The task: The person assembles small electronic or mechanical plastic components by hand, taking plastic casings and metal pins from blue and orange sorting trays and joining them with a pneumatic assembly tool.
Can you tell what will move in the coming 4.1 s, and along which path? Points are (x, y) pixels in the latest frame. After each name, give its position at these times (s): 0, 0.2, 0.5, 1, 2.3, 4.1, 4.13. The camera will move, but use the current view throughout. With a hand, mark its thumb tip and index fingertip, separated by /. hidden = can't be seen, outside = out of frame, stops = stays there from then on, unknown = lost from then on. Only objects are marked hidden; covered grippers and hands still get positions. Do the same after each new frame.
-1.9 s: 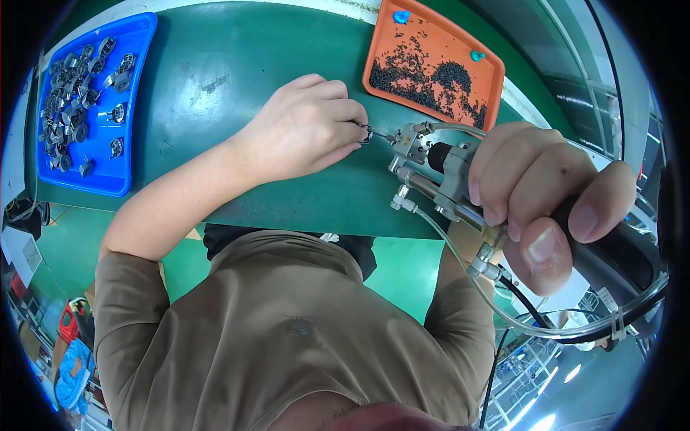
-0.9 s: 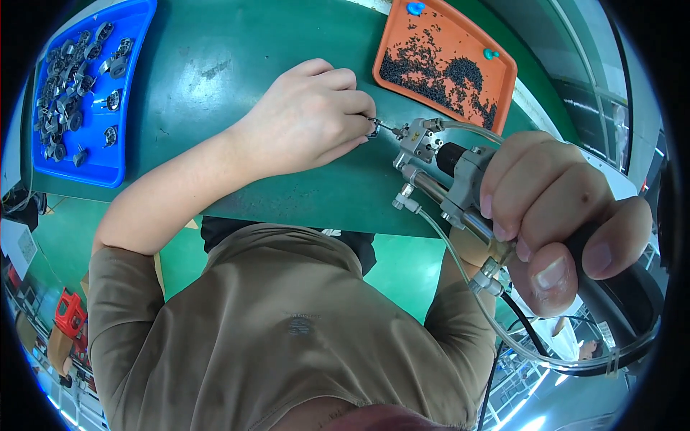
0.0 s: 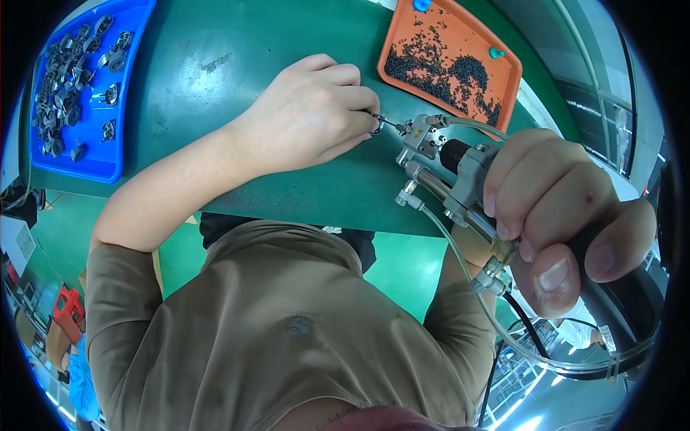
pneumatic screwdriver with hoses: (483, 183) (482, 179) (526, 211) (514, 208) (536, 300) (567, 313) (574, 307)
small round gray component: (375, 124) (376, 122) (378, 123) (379, 125) (375, 110) (90, 159) (90, 159)
right hand: (539, 275)/(593, 267) (541, 245)/(597, 244) (567, 299)/(616, 296) (577, 309)/(614, 299) (547, 338)/(591, 321) (554, 328)/(614, 314) (553, 333)/(615, 319)

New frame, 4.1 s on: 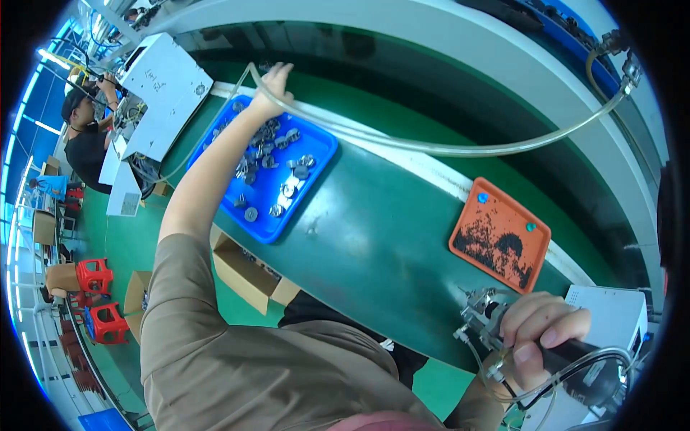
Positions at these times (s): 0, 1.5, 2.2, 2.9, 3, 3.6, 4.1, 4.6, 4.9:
pneumatic screwdriver with hoses: (513, 329) (531, 332) (506, 306) (483, 295) (482, 295) (476, 295) (478, 298) (497, 302) (476, 303)
small round gray component: hidden (393, 163) (437, 273) stops
left hand: (287, 89)/(290, 63) (382, 165)/(394, 154) (425, 275)/(437, 268) (425, 284)/(431, 279) stops
right hand: (507, 348)/(551, 335) (513, 337)/(556, 323) (536, 336)/(560, 313) (508, 338)/(528, 314) (505, 337)/(525, 313) (499, 333)/(519, 314) (493, 326)/(520, 310) (534, 338)/(549, 316) (505, 346)/(520, 324)

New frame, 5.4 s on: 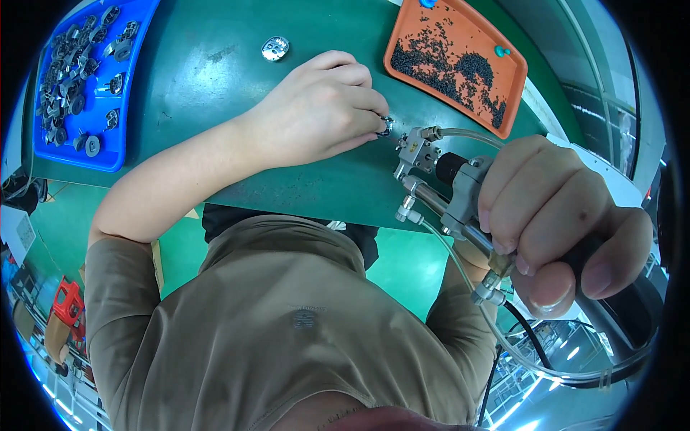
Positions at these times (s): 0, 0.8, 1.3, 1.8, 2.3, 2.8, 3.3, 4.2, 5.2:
pneumatic screwdriver with hoses: (478, 197) (564, 270) (571, 259) (552, 232) (507, 202) (483, 191) (544, 233) (486, 233) (515, 240)
small round gray component: (384, 126) hidden hidden (99, 82) stops
small round gray component: (275, 48) (275, 48) (290, 54) (369, 114) (373, 125) stops
left hand: (365, 135)/(373, 125) (86, 74)/(81, 66) (279, 68)/(284, 55) (349, 126)/(358, 116) (349, 136)/(356, 127) (355, 138)/(357, 128) (352, 137)/(361, 127) (372, 165)/(385, 148) (371, 157)/(374, 150)
right hand: (534, 320)/(583, 295) (573, 321)/(624, 306) (597, 324)/(633, 309) (581, 307)/(625, 288) (555, 304)/(604, 277) (539, 294)/(588, 283) (597, 324)/(632, 317) (546, 357)/(593, 331) (565, 379)/(597, 356)

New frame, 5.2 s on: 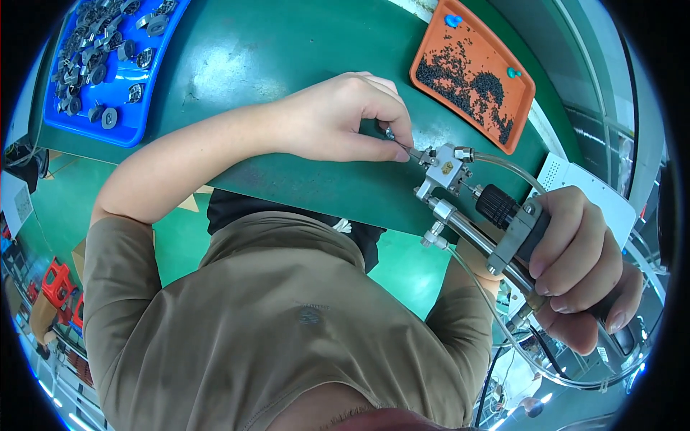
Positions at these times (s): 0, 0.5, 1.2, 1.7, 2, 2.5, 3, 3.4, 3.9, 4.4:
pneumatic screwdriver with hoses: (524, 233) (522, 236) (512, 224) (499, 204) (496, 196) (489, 190) (509, 220) (562, 265) (577, 244) (596, 226)
small round gray component: (388, 130) (388, 130) (393, 128) (396, 127) (400, 125) (398, 127) (391, 134) (171, 7) hidden hidden
left hand: (391, 156)/(395, 149) (384, 140)/(387, 129) (383, 143)/(389, 129) (370, 134)/(383, 123) (375, 133)/(386, 126) (377, 134)/(385, 126) (380, 143)/(376, 133) (169, 30)/(169, 18) unknown
right hand: (572, 359)/(602, 331) (566, 369)/(599, 337) (565, 365)/(600, 336) (556, 337)/(597, 299) (560, 324)/(601, 287) (545, 325)/(585, 286) (527, 232)/(572, 226) (587, 320)/(613, 292) (584, 311)/(617, 284) (593, 297)/(623, 271)

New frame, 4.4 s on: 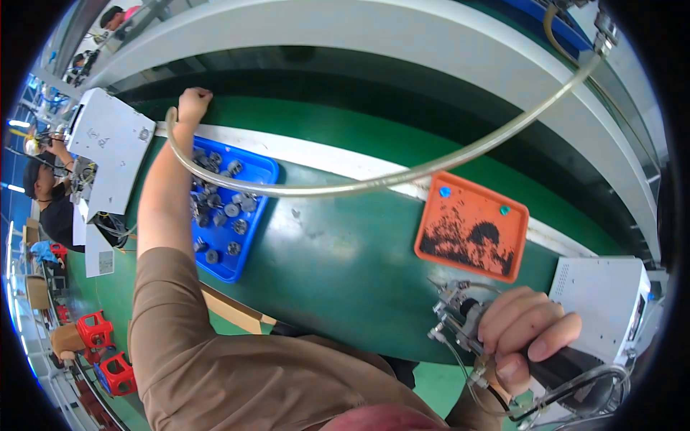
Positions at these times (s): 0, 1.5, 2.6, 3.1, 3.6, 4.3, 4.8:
pneumatic screwdriver with hoses: (488, 326) (444, 308) (471, 317) (434, 321) (433, 327) (496, 360) (487, 375)
small round gray component: hidden (413, 282) (415, 283) (414, 286) (418, 284) (237, 194) hidden
left hand: (210, 94)/(207, 92) (399, 291)/(405, 284) (401, 291)/(407, 284) (401, 293)/(406, 286) (402, 293)/(400, 290) (234, 205)/(230, 199) (396, 230)/(390, 226)
right hand: (497, 370)/(538, 346) (480, 350)/(497, 327) (517, 359)/(529, 342) (461, 378)/(476, 354) (440, 343)/(474, 327) (509, 368)/(554, 354) (494, 377)/(541, 366)

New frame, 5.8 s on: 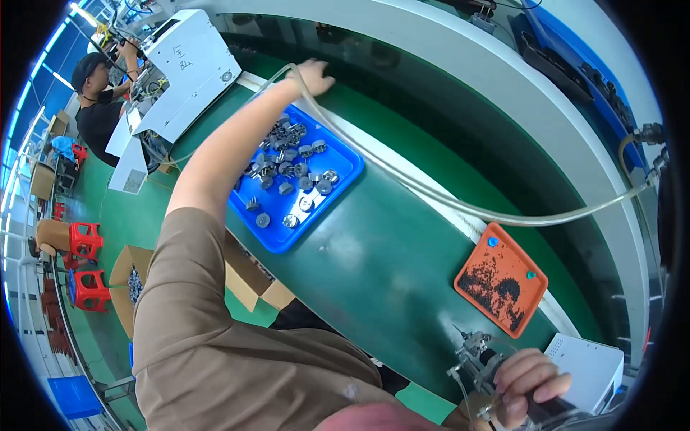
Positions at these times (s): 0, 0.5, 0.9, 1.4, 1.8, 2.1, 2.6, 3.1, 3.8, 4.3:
pneumatic screwdriver with hoses: (502, 375) (508, 338) (506, 346) (510, 343) (509, 348) (505, 369) (504, 352) (494, 344) (486, 337) (483, 331)
left hand: (334, 81)/(330, 66) (311, 57)/(283, 52) (304, 45)/(272, 49) (319, 63)/(296, 55) (300, 62)/(300, 50) (339, 82)/(333, 76) (422, 303)/(431, 294) (425, 315)/(432, 305) (430, 315)/(434, 310) (431, 315)/(434, 309)
right hand: (511, 402)/(542, 390) (512, 392)/(541, 372) (494, 409)/(501, 412) (531, 388)/(517, 374) (542, 400)/(515, 391) (506, 410)/(539, 395) (533, 399)/(555, 371) (517, 395)/(537, 370) (510, 393)/(529, 361) (507, 380)/(523, 354)

